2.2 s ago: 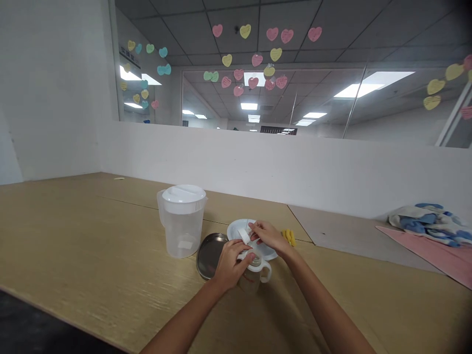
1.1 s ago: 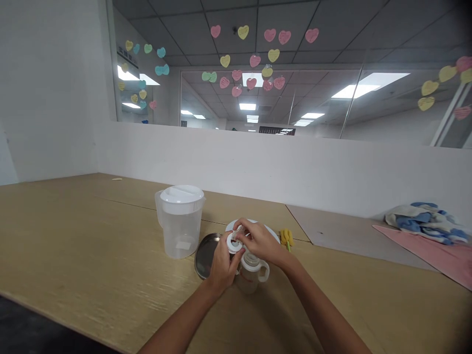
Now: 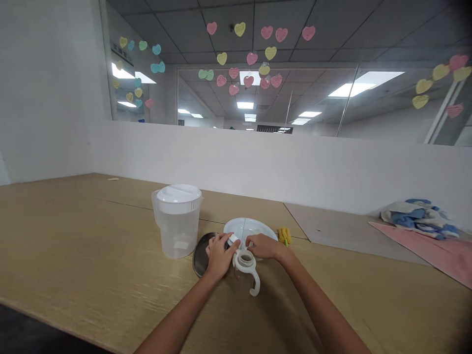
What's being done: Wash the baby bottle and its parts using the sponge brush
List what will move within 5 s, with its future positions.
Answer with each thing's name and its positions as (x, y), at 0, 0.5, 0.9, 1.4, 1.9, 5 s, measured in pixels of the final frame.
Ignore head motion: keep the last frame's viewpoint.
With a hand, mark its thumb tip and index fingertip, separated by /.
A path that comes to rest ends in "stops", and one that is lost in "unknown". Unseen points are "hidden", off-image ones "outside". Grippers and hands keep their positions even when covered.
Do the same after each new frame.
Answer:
left hand: (237, 241)/(235, 235) (235, 242)/(232, 237) (236, 240)/(233, 235) (216, 228)/(210, 217) (196, 218)/(164, 213) unknown
right hand: (250, 249)/(246, 250) (246, 245)/(242, 241) (242, 243)/(235, 240) (243, 245)/(237, 239) (250, 244)/(241, 243) (259, 263)/(242, 258)

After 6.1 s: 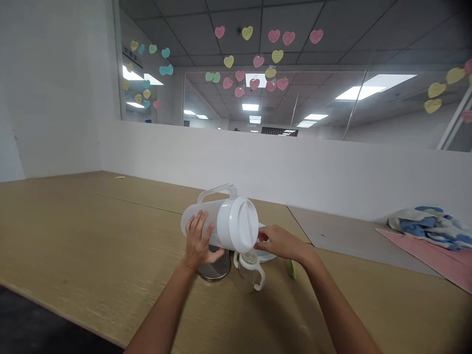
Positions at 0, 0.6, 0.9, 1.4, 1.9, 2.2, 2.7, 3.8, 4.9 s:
translucent pitcher with white lid: (220, 222) (210, 214) (185, 213) (175, 220) stops
left hand: (224, 244)/(214, 225) (218, 232)/(198, 215) (201, 219)/(168, 211) (194, 217)/(160, 214) (192, 217)/(157, 215) (220, 233)/(216, 219) (234, 243)/(240, 239) (235, 246)/(239, 247) (236, 244)/(241, 246)
right hand: (255, 246)/(259, 247) (248, 248)/(249, 244) (251, 264)/(245, 249) (250, 262)/(245, 249) (249, 247)/(248, 243) (261, 237)/(259, 235) (249, 253)/(247, 245) (247, 247)/(245, 238) (246, 243)/(241, 242)

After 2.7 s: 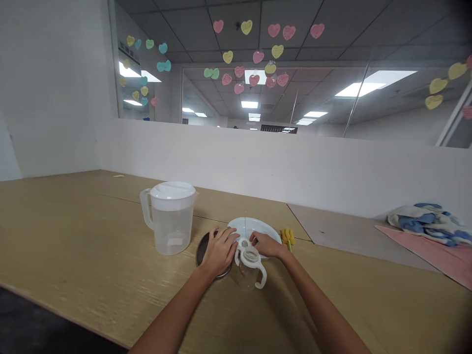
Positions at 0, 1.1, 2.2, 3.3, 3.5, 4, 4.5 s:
yellow sponge brush with green handle: (289, 241) (289, 241) (289, 241) (289, 241) (289, 242) (288, 244) (255, 238)
bottle straw with white weighted end: hidden hidden hidden (226, 230) (227, 232) (228, 232) (233, 239)
left hand: (235, 242)/(241, 237) (236, 244)/(240, 246) (237, 242)/(242, 244) (234, 232)/(237, 234) (235, 233)/(237, 231) (235, 234)/(237, 232) (238, 237)/(241, 240)
right hand: (250, 251)/(248, 243) (247, 245)/(245, 236) (247, 241)/(242, 241) (265, 233)/(256, 235) (286, 245)/(284, 241) (304, 267)/(295, 253) (280, 264)/(272, 249)

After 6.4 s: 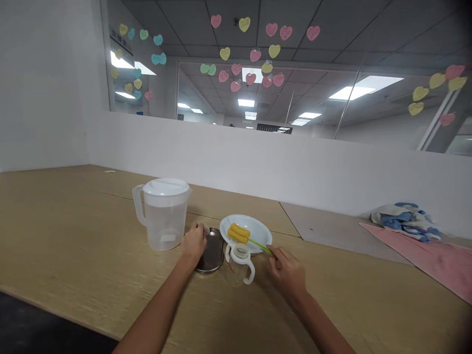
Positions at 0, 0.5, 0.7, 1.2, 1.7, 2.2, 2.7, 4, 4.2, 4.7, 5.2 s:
yellow sponge brush with green handle: (248, 239) (247, 240) (247, 239) (247, 239) (247, 240) (255, 233) (259, 227) (259, 230) stops
bottle straw with white weighted end: (204, 231) (206, 232) (207, 231) (209, 227) (214, 236) (213, 257) stops
left hand: (201, 232)/(203, 232) (200, 240)/(206, 237) (201, 242)/(207, 238) (204, 232)/(210, 227) (218, 244)/(218, 244) (215, 234)/(220, 229) (230, 241)/(234, 239) (237, 237)/(244, 238) (234, 236)/(245, 236) (236, 242)/(245, 240) (258, 246)/(249, 243)
right hand: (275, 255)/(268, 247) (274, 256)/(266, 248) (274, 256)/(266, 248) (275, 256)/(266, 248) (274, 256)/(266, 248) (278, 252)/(271, 243) stops

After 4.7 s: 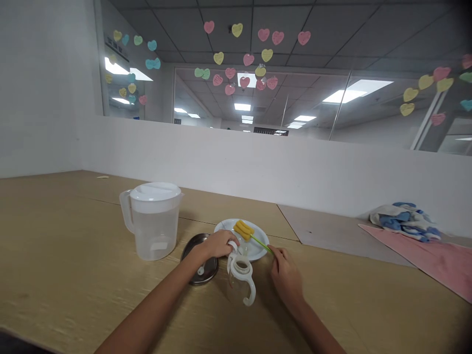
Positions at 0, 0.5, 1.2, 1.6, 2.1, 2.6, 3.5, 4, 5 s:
clear silicone nipple: (244, 250) hidden hidden hidden hidden hidden (205, 229) (202, 236) (205, 246)
left hand: (230, 248)/(240, 246) (253, 252)/(245, 250) (248, 248)/(246, 232) (247, 248)/(245, 243) (245, 245)/(242, 242) (243, 236)/(243, 238) (201, 227)/(208, 221) (205, 238)/(205, 232) (207, 253)/(206, 253)

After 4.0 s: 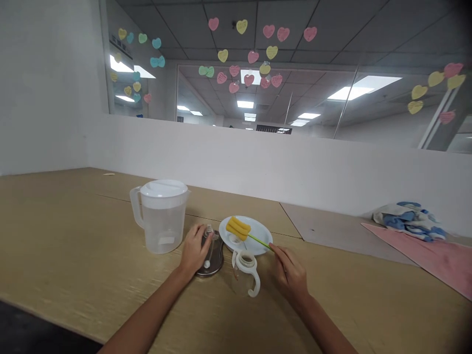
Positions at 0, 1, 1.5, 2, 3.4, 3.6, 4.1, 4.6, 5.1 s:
yellow sponge brush with green handle: (249, 235) (251, 234) (262, 227) (264, 225) (256, 243) (252, 243) (249, 244) (258, 230) (259, 231)
clear silicone nipple: (209, 231) (211, 242) hidden hidden hidden hidden hidden hidden hidden
clear plastic bottle cap: hidden hidden hidden hidden (234, 234) (229, 237) (224, 238) (219, 234) (206, 233)
left hand: (211, 234)/(211, 228) (213, 248)/(212, 248) (246, 239)/(244, 238) (257, 244)/(256, 235) (231, 241)/(242, 230) (231, 240)/(233, 228) (228, 240)/(227, 228) (222, 237)/(228, 229) (206, 238)/(208, 221)
right hand: (279, 259)/(269, 246) (280, 258)/(270, 244) (289, 252)/(280, 240) (290, 250)/(282, 240) (292, 263)/(277, 250) (289, 266)/(276, 253) (283, 262)/(274, 252) (286, 258)/(279, 250) (287, 257)/(281, 250)

